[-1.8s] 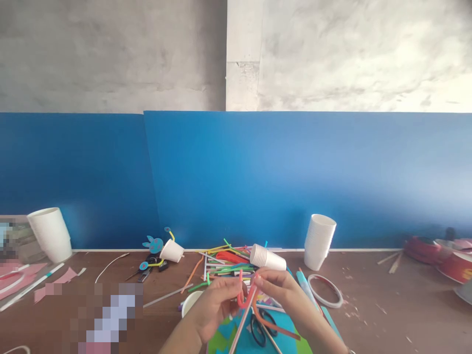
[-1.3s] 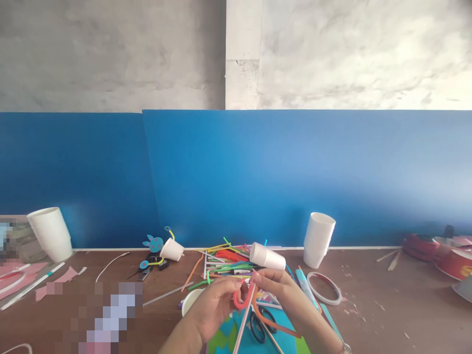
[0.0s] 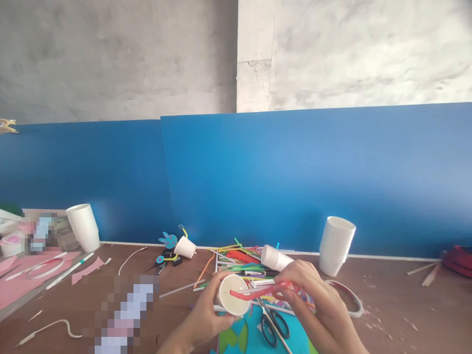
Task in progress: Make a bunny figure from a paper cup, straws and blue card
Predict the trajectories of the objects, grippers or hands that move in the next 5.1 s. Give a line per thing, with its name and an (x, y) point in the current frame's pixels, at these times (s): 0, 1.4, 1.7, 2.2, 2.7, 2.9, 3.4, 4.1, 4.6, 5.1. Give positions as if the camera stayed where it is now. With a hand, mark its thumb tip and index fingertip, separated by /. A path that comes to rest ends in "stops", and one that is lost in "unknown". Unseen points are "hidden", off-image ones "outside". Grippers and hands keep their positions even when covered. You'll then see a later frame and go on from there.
white paper cup: (233, 295) (233, 296) (234, 297) (234, 298) (236, 301) (236, 301) (237, 304) (238, 306) (239, 307) (241, 310)
joined pink and orange bendy straws: (265, 290) (265, 289) (264, 290) (264, 293) (261, 296) (262, 297) (272, 294) (279, 299) (271, 303) (263, 303)
left hand: (240, 316)/(236, 276) (239, 318)/(236, 277) (240, 319)/(238, 278) (240, 321)/(239, 281) (241, 325)/(241, 284) (242, 326)/(242, 284) (243, 327)/(244, 283) (245, 332)/(245, 286) (246, 334)/(247, 290) (245, 337)/(248, 292)
right hand: (281, 287)/(276, 291) (284, 288)/(278, 290) (283, 289)/(277, 292) (282, 292)/(277, 294) (280, 293)/(274, 296) (279, 294)/(273, 297) (266, 294)/(262, 291) (266, 295)/(263, 300) (263, 296)/(259, 307) (257, 298)/(250, 304)

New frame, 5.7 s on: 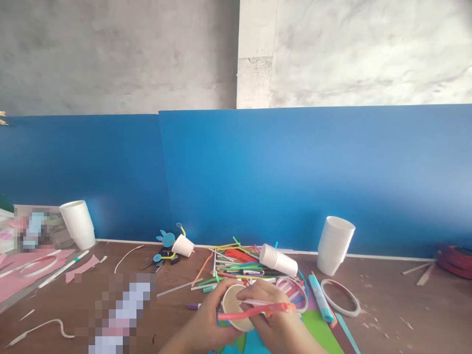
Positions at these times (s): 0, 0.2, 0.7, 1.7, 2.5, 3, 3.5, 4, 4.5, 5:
white paper cup: (236, 307) (236, 307) (235, 310) (240, 321) (238, 306) (239, 314) (239, 313) (240, 320) (232, 297) (233, 300)
joined pink and orange bendy straws: (262, 310) (260, 309) (247, 302) (262, 280) (257, 283) hidden hidden hidden (245, 276) (234, 272)
left hand: (247, 330)/(246, 289) (249, 331)/(245, 289) (252, 335)/(249, 282) outside/(247, 299) (246, 327)/(246, 282) (256, 351)/(247, 291) outside/(247, 288) outside/(245, 285) (242, 328)/(230, 274) (245, 331)/(232, 279)
right hand: (248, 302)/(237, 306) (247, 303)/(237, 312) (239, 305)/(236, 310) (252, 285)/(252, 296) (252, 291)/(246, 281) (251, 302)/(252, 315) (248, 302)/(246, 315) (250, 306)/(244, 318) (267, 286)/(263, 279) (252, 298)/(248, 304)

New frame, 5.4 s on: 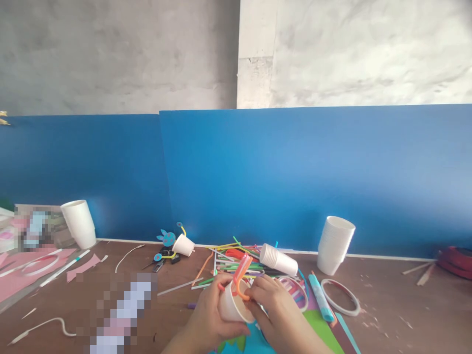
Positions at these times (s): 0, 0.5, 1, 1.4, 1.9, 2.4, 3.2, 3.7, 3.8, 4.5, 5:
white paper cup: (235, 304) (236, 309) (237, 306) (241, 297) (240, 298) (242, 304) (238, 309) (237, 302) (235, 299) (239, 298) (248, 323)
joined pink and orange bendy straws: (240, 275) (252, 287) (253, 282) (258, 272) (254, 273) (262, 280) (258, 286) (258, 279) (256, 276) (252, 290) (264, 331)
left hand: (250, 336)/(237, 284) (252, 327)/(237, 285) (254, 329)/(238, 280) (235, 313)/(234, 273) (240, 315)/(234, 278) (244, 326)/(242, 280) (252, 335)/(241, 281) (250, 322)/(242, 279) (249, 321)/(241, 278) (245, 318)/(236, 280) (255, 350)/(248, 300)
right hand: (249, 298)/(245, 306) (252, 308)/(250, 323) (260, 316)/(258, 327) (252, 306)/(254, 313) (250, 309)/(255, 312) (251, 312)/(257, 323) (246, 323)/(250, 335) (250, 320)/(250, 327) (249, 312)/(245, 320) (254, 284)/(255, 287) (252, 285)/(253, 299)

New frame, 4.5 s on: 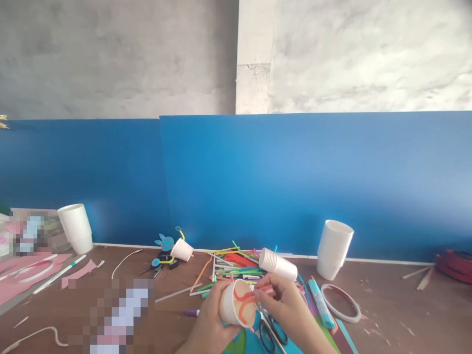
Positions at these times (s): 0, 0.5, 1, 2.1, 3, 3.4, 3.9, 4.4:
white paper cup: (237, 304) (247, 330) (255, 343) (225, 290) (251, 306) (237, 278) (224, 263) (224, 263)
joined pink and orange bendy straws: (251, 296) (263, 339) (269, 344) (227, 271) (257, 280) (238, 254) (221, 243) (221, 243)
black-handled scissors: (270, 331) (270, 331) (270, 331) (270, 331) (270, 331) (270, 331) (267, 319) (275, 310)
left hand: (244, 325)/(235, 286) outside/(247, 306) (258, 319)/(257, 319) (229, 294)/(213, 273) (258, 323)/(252, 287) (240, 280)/(237, 268) (227, 261)/(225, 255) (228, 261)/(227, 256)
right hand: (253, 290)/(254, 292) (251, 290)/(252, 305) (260, 272)/(258, 281) (257, 296)/(261, 312) (255, 279)/(252, 281) (276, 268)/(269, 265) (280, 324)/(267, 312) (277, 326)/(268, 308)

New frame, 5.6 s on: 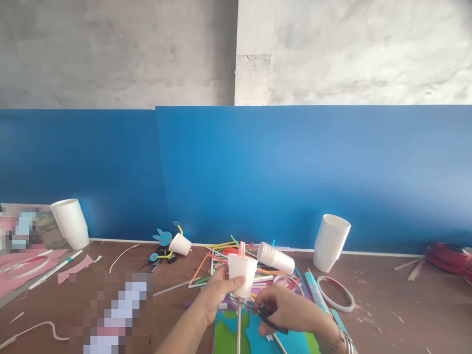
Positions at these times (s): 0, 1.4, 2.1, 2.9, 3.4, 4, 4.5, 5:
white paper cup: (241, 275) (223, 262) (239, 272) (251, 295) (239, 272) (247, 295) (244, 297) (246, 316)
joined pink and orange bendy straws: (242, 252) (219, 241) (239, 257) (259, 279) (237, 248) (245, 272) (243, 270) (246, 286)
black-handled scissors: (262, 312) (271, 298) (266, 322) stops
left hand: (247, 277)/(245, 267) (228, 262)/(223, 248) (246, 287)/(241, 252) (255, 306)/(256, 274) (228, 255)/(242, 251) (228, 256)/(231, 277) (235, 258)/(239, 272) (241, 266)/(239, 289)
right hand: (263, 335)/(255, 321) (262, 302)/(265, 294) (278, 317)/(277, 318) (262, 278)/(257, 269) (260, 261)/(255, 260) (264, 264)/(265, 287) (257, 262)/(252, 270) (250, 274)/(256, 298)

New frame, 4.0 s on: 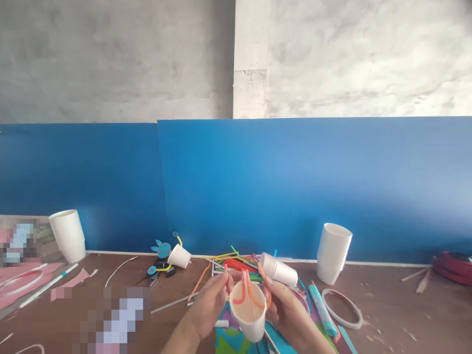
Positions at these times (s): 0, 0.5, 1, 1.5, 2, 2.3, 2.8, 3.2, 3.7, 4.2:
white paper cup: (249, 311) (246, 313) (248, 335) (246, 335) (245, 330) (243, 321) (242, 325) (243, 308) (213, 296) (215, 296)
joined pink and orange bendy straws: (246, 285) (244, 283) (248, 301) (247, 304) (241, 299) (238, 289) (238, 294) (245, 277) (216, 273) (220, 276)
black-handled scissors: (267, 339) (267, 339) (267, 339) (267, 339) (267, 339) (267, 339) (267, 339) (267, 339) (264, 338) (271, 308)
left hand: (228, 268)/(231, 291) (235, 270)/(240, 286) (242, 278)/(241, 305) (248, 284)/(242, 303) (247, 280)/(247, 290) (240, 276)/(244, 280) (242, 278)/(243, 284) (244, 306)/(236, 270) (213, 302)/(206, 263) (219, 287)/(220, 261)
right hand: (265, 277)/(267, 301) (258, 274)/(253, 283) (251, 288)/(258, 314) (247, 294)/(257, 314) (248, 297)/(245, 296) (239, 318)/(239, 288) (236, 325)/(237, 297) (240, 301)/(240, 288) (276, 334)/(271, 328) (286, 318)/(276, 310)

